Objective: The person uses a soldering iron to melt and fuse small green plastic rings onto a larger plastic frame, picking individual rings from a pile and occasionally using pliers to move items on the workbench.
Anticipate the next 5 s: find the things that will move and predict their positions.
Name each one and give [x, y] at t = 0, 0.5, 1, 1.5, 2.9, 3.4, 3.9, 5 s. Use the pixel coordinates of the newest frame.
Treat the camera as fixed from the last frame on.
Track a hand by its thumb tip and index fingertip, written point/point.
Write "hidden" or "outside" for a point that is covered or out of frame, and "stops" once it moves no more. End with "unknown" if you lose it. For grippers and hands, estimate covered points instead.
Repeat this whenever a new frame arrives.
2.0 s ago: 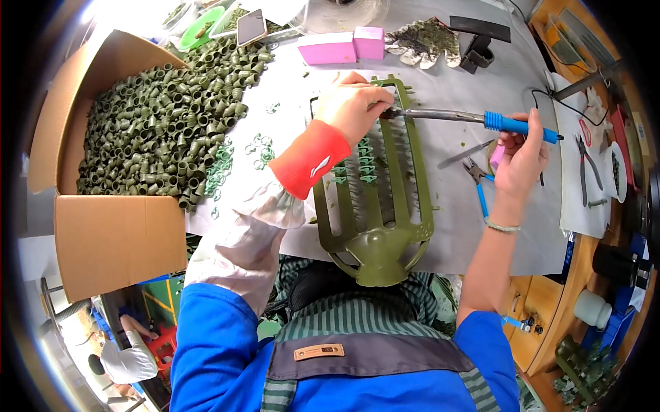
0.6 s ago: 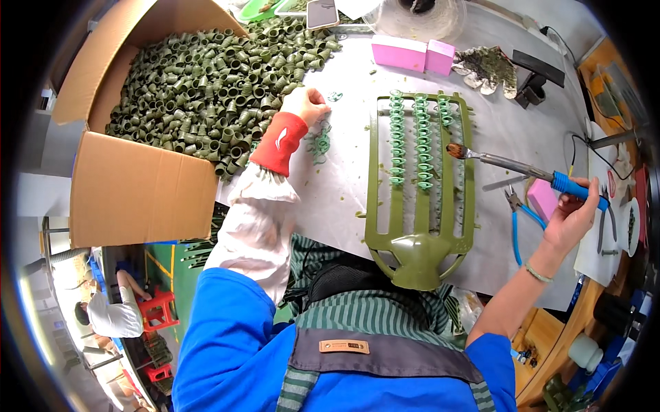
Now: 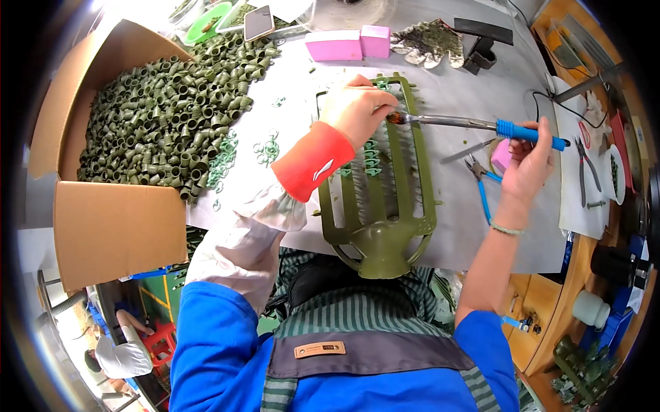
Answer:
blue-handled soldering iron: [481, 125] [486, 138] [488, 141] [480, 129] [488, 143] [487, 142] [482, 140] [493, 152]
small green plastic ring: hidden hidden [294, 107] [393, 120] hidden hidden hidden hidden
small green plastic ring: hidden hidden hidden hidden [270, 139] [374, 122] [389, 130] hidden
left hand: [389, 108]/[393, 103] [332, 86]/[331, 82] [293, 115]/[294, 107] [389, 117]/[394, 111] [271, 137]/[263, 138] [365, 126]/[369, 121] [387, 127]/[390, 121] [367, 136]/[371, 128]
right hand: [545, 122]/[526, 129] [560, 136]/[543, 139] [564, 139]/[546, 143] [545, 127]/[525, 135] [567, 143]/[548, 147] [561, 140]/[541, 145] [554, 138]/[534, 144] [565, 149]/[546, 155]

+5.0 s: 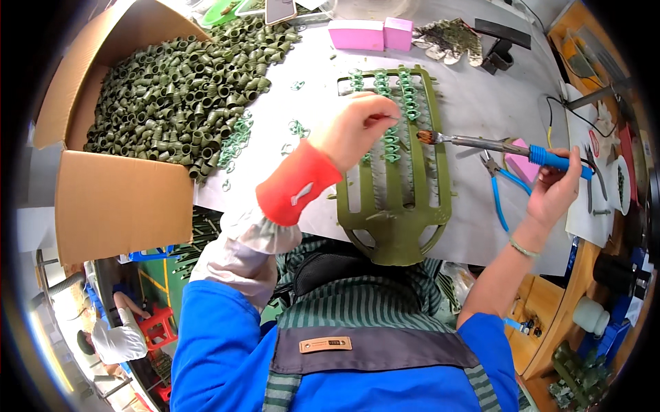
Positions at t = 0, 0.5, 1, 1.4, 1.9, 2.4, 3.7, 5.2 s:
blue-handled soldering iron: [507, 148] [500, 143] [504, 157] [505, 157] [508, 160] [507, 157] [510, 166] [510, 164]
small green plastic ring: hidden hidden [286, 151] [291, 143] [297, 152] [364, 130] hidden hidden
left hand: [387, 122]/[391, 115] [406, 122]/[409, 117] [285, 147]/[276, 144] [287, 151]/[285, 144] [293, 159]/[295, 143] [354, 136]/[361, 129] [288, 136]/[289, 119] [392, 144]/[399, 135]
right hand: [576, 150]/[557, 154] [567, 144]/[548, 150] [577, 158]/[560, 161] [579, 158]/[562, 162] [581, 163]/[566, 166] [582, 161]/[563, 164] [584, 167]/[569, 172] [581, 166]/[563, 170]

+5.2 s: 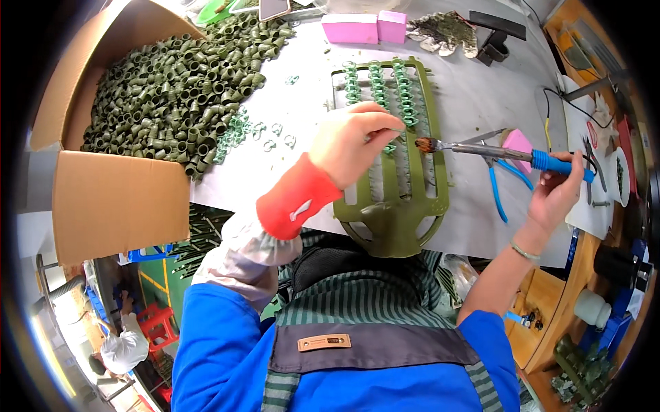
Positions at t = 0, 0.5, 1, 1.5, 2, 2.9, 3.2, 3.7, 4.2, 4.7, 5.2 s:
blue-handled soldering iron: [507, 153] [498, 146] [507, 162] [507, 157] [508, 158] [509, 164] [499, 156] [519, 166] [528, 145] [504, 94] [515, 106]
small green plastic ring: hidden hidden [292, 144] [403, 138] [415, 144] hidden hidden hidden hidden hidden hidden
small green plastic ring: hidden hidden hidden hidden hidden [389, 134] [415, 151] hidden hidden hidden hidden
small green plastic ring: hidden hidden hidden hidden hidden hidden hidden hidden [290, 118] [418, 68] [424, 71]
left hand: [387, 135]/[393, 126] [408, 131]/[412, 126] [292, 144]/[280, 146] [398, 138]/[401, 130] [409, 138]/[413, 133] [367, 136]/[371, 126] [408, 147]/[414, 142] [294, 116]/[288, 116] [292, 121]/[289, 117] [418, 62]/[420, 57] [410, 55]/[407, 44]
right hand: [579, 154]/[561, 159] [573, 147]/[553, 152] [581, 159]/[566, 165] [580, 159]/[561, 164] [582, 157]/[563, 164] [582, 162]/[564, 168] [570, 152]/[550, 157] [591, 170]/[575, 174] [595, 160]/[579, 159] [563, 103]/[546, 106] [575, 118]/[559, 118]

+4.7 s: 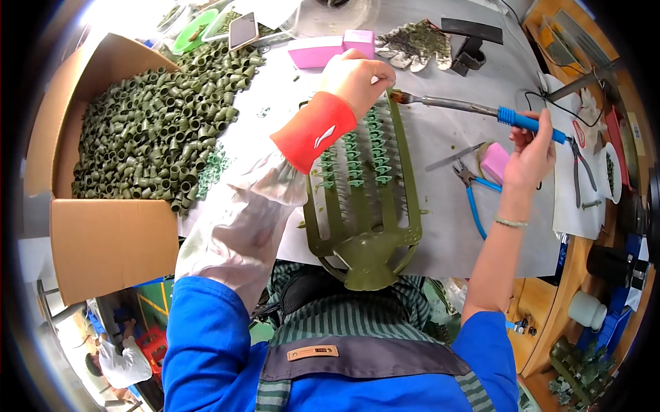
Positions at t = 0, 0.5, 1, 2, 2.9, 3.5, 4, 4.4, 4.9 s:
blue-handled soldering iron: [482, 109] [494, 120] [495, 125] [499, 128] [480, 111] [488, 126] [493, 128] [487, 120] [483, 120]
small green plastic ring: hidden hidden hidden [266, 123] [394, 92] hidden hidden hidden hidden
small green plastic ring: hidden hidden hidden hidden hidden hidden [258, 135] [387, 97] [390, 103]
left hand: [390, 83]/[392, 77] [381, 76]/[377, 64] [252, 125]/[248, 118] [266, 119]/[257, 122] [391, 89]/[395, 84] [297, 87]/[298, 83] [256, 133]/[257, 129] [377, 101]/[383, 96] [387, 100]/[390, 92]
right hand: [546, 113]/[528, 118] [560, 128]/[542, 129] [564, 131]/[547, 134] [569, 136]/[552, 136] [545, 115]/[527, 119] [558, 128]/[540, 130] [564, 131]/[546, 133] [556, 124]/[537, 127] [552, 121]/[533, 124]

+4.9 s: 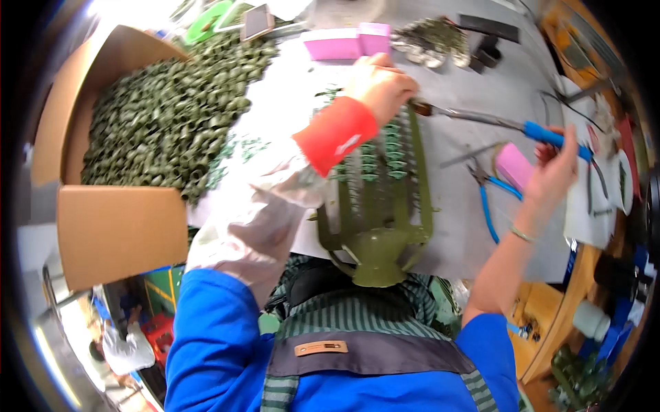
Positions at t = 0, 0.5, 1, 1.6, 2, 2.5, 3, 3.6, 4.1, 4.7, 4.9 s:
blue-handled soldering iron: [505, 123] [512, 137] [514, 138] [515, 141] [513, 134] [503, 123] [513, 140] [517, 142] [505, 130] [515, 149] [517, 149]
small green plastic ring: hidden hidden [264, 124] [258, 117] [390, 98] [417, 105] hidden hidden hidden hidden hidden
small green plastic ring: hidden hidden hidden hidden hidden hidden [261, 128] [341, 96] [424, 112] hidden hidden
left hand: [411, 94]/[414, 87] [255, 127]/[241, 130] [262, 125]/[256, 125] [258, 118]/[253, 118] [379, 102]/[386, 96] [414, 101]/[418, 95] [267, 116]/[254, 116] [335, 107]/[338, 98] [418, 108]/[421, 102] [266, 147]/[267, 134] [270, 148]/[270, 139]
right hand: [573, 131]/[554, 131] [582, 144]/[565, 146] [586, 148]/[569, 148] [588, 152]/[571, 151] [585, 143]/[567, 144] [569, 131]/[551, 134] [583, 149]/[567, 151] [588, 153]/[571, 153] [570, 138]/[551, 140] [586, 158]/[569, 158] [588, 159]/[572, 159]

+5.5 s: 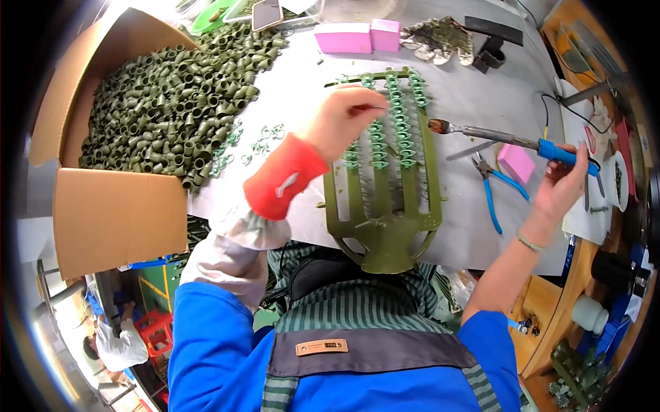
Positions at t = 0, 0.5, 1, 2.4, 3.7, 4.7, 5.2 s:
blue-handled soldering iron: [518, 140] [503, 130] [513, 145] [514, 151] [513, 152] [518, 162] [509, 150]
small green plastic ring: [388, 109] [421, 113] hidden hidden hidden hidden hidden
small green plastic ring: hidden hidden hidden hidden hidden [328, 115] [431, 137]
left hand: [377, 116]/[382, 107] [419, 110]/[423, 105] [282, 121]/[278, 113] [335, 87]/[336, 83] [428, 128]/[430, 122] [326, 126]/[327, 115] [427, 136]/[431, 131]
right hand: [586, 149]/[569, 150] [568, 135]/[549, 138] [581, 152]/[565, 153] [582, 157]/[567, 157] [582, 158]/[563, 159] [588, 169]/[572, 170] [574, 153]/[555, 159]

